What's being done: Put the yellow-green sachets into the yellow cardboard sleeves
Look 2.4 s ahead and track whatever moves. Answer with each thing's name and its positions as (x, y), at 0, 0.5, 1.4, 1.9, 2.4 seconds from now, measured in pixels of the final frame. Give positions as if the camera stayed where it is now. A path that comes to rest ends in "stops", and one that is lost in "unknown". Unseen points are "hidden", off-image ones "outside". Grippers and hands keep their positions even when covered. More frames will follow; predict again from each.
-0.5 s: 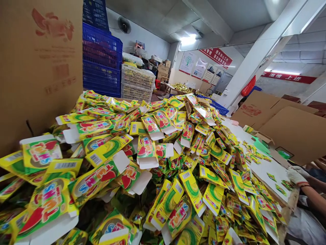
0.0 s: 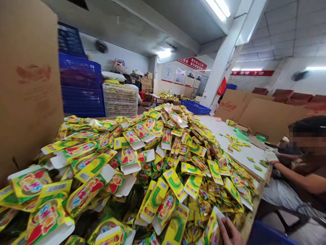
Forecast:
yellow cardboard sleeve: (238, 209) (262, 193) outside outside outside

